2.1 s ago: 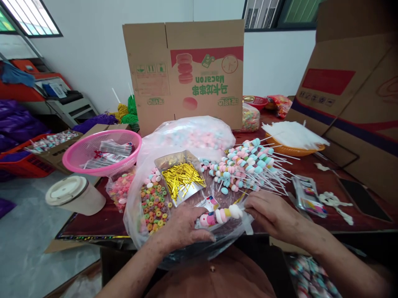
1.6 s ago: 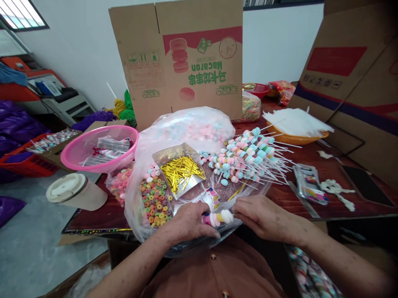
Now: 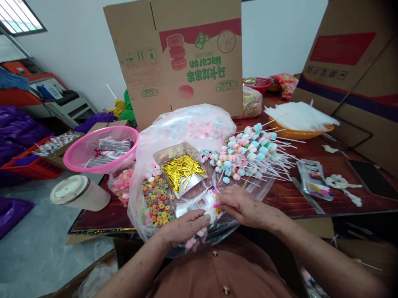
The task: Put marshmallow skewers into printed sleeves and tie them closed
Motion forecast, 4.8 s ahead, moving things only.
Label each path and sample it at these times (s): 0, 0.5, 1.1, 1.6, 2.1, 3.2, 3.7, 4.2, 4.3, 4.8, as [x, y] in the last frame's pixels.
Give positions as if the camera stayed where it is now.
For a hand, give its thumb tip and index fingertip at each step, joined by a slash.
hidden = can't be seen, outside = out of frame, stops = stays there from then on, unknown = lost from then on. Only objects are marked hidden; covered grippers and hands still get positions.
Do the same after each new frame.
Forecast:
pink and white marshmallow skewer: [205, 223] [198, 229] [199, 217] [192, 230] hidden [204, 211] [204, 214] [209, 220] stops
printed clear sleeve: [210, 217] [200, 225] [201, 213] [193, 227] hidden [204, 209] [204, 212] [210, 217] stops
gold twist tie: hidden hidden hidden hidden hidden [212, 190] [209, 193] [211, 198] [211, 199] [213, 200]
left hand: [211, 215]/[210, 227] [209, 216]/[210, 217] [201, 214]/[205, 222] [202, 215]/[201, 220] unknown
right hand: [220, 204]/[226, 213] [207, 210]/[209, 219] [206, 206]/[207, 215] [209, 199]/[207, 199] [212, 221]/[212, 224] [222, 193]/[213, 189] [221, 199]/[213, 196] [217, 201]/[212, 185] [218, 202]/[213, 184] [215, 204]/[213, 196]

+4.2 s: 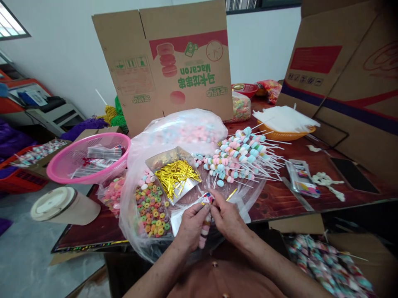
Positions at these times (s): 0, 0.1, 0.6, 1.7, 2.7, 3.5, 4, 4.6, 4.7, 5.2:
pink and white marshmallow skewer: [205, 227] [205, 226] [203, 228] [214, 202] [206, 198] [239, 191] hidden hidden hidden hidden
printed clear sleeve: [206, 223] [205, 223] [204, 225] [214, 201] [205, 201] [239, 194] hidden hidden hidden hidden
gold twist tie: [206, 204] [207, 205] [209, 206] [216, 188] hidden hidden hidden hidden hidden hidden
left hand: [209, 204]/[212, 210] [209, 201]/[210, 207] [210, 206]/[209, 211] [208, 199]/[207, 194] [203, 200]/[210, 211] [242, 232]/[233, 239] unknown
right hand: [213, 207]/[207, 190] [213, 208]/[208, 190] [211, 210]/[208, 202] [219, 202]/[216, 206] [207, 210]/[211, 218] [234, 197]/[235, 195] outside [206, 211]/[200, 199] [206, 212]/[201, 201] [202, 210]/[201, 209]

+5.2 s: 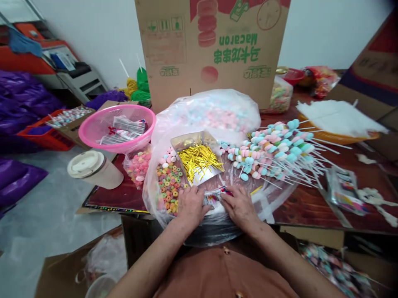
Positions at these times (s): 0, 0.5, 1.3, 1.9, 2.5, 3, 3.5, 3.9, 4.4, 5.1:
pastel marshmallow skewer with teal end: hidden hidden hidden hidden hidden hidden [273, 164] [252, 194] [245, 207] [238, 214]
printed clear sleeve: [214, 195] [212, 192] [211, 190] [211, 184] [215, 185] [208, 180] [215, 189] [216, 194] [226, 204] [235, 213]
left hand: [208, 206]/[203, 195] [204, 192]/[205, 192] [212, 198]/[209, 201] [201, 190]/[205, 188] [205, 189]/[205, 195] [202, 186]/[201, 194] [203, 191]/[206, 194] [207, 193]/[210, 197] [237, 220]/[229, 207] [259, 224]/[253, 198]
right hand: [223, 198]/[220, 196] [220, 196]/[218, 194] [211, 190]/[220, 201] [276, 154]/[276, 161] [297, 163]/[290, 167] [295, 168]/[292, 168] [325, 179]/[313, 167] [317, 211]/[291, 197] [303, 216]/[285, 217] [260, 213]/[263, 220]

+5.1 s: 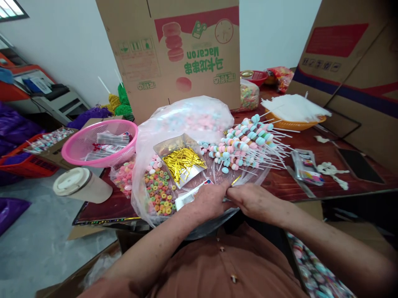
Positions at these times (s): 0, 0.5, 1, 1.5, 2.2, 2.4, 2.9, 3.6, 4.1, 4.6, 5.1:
pastel marshmallow skewer with teal end: [214, 202] [209, 208] [201, 217] [193, 226] [192, 231] [190, 234] [180, 217] [194, 210] [195, 212] [194, 214] [205, 210]
printed clear sleeve: [212, 201] [217, 206] [213, 197] [197, 219] [194, 225] [193, 227] [182, 217] [195, 207] [196, 208] [195, 210] [207, 206]
gold twist tie: [235, 180] [235, 180] [235, 180] [235, 180] [235, 180] [235, 180] [235, 180] hidden hidden [241, 184] [218, 188]
left hand: [233, 207]/[228, 187] [227, 230]/[224, 217] [219, 202]/[218, 205] [202, 206]/[205, 216] [203, 216]/[205, 223] [202, 215]/[202, 227] [200, 222]/[203, 221] [203, 193]/[202, 195] [204, 193]/[203, 197] [203, 194]/[201, 195] [212, 194]/[210, 192]
right hand: [233, 198]/[236, 204] [239, 203]/[231, 205] [221, 199]/[222, 205] [211, 189]/[216, 196] [200, 200]/[202, 206] [207, 184]/[201, 184] [209, 225]/[213, 229] [239, 181]/[237, 185] [242, 180]/[241, 184] [247, 178]/[238, 178] [225, 188]/[227, 197]

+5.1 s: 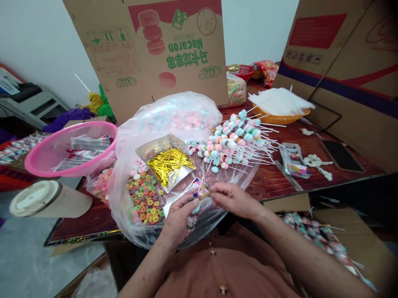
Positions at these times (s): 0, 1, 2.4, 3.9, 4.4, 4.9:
pastel marshmallow skewer with teal end: [192, 218] [186, 218] [186, 209] hidden hidden hidden
printed clear sleeve: [193, 214] [187, 215] [186, 209] hidden hidden hidden
gold twist tie: [206, 191] [189, 202] hidden hidden hidden hidden
printed clear sleeve: hidden hidden hidden [198, 188] [182, 199] [201, 204]
left hand: [198, 200]/[197, 197] [189, 201]/[194, 203] [167, 203]/[187, 206] [191, 192]/[184, 192] [182, 203]/[183, 200] [199, 208]/[195, 206]
right hand: [212, 192]/[215, 201] [195, 202]/[194, 180] [194, 201]/[197, 212] [342, 245]/[355, 255] [185, 198]/[192, 207] [205, 197]/[209, 204]

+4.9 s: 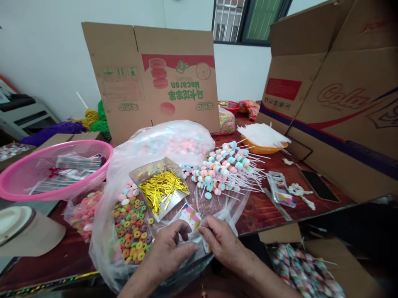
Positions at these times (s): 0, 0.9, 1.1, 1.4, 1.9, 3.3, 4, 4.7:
blue, pink and orange marshmallow skewer: hidden hidden [231, 168] [213, 206] [226, 200] [202, 242] [178, 226] [171, 214]
printed clear sleeve: [195, 235] [182, 215] [179, 218] [183, 217] [183, 218] [200, 240] [183, 225] [178, 214]
left hand: [194, 241]/[190, 238] [166, 230]/[173, 233] [158, 234]/[168, 229] [162, 232]/[172, 225] [167, 237]/[175, 229] [214, 262]/[207, 246] [169, 206]/[166, 203] [170, 202]/[175, 217]
right hand: [200, 228]/[205, 236] [227, 175]/[228, 176] [234, 178]/[231, 177] [242, 208]/[229, 203] [252, 212]/[238, 202] [229, 241]/[228, 250] [198, 239]/[208, 255] [188, 240]/[186, 248]

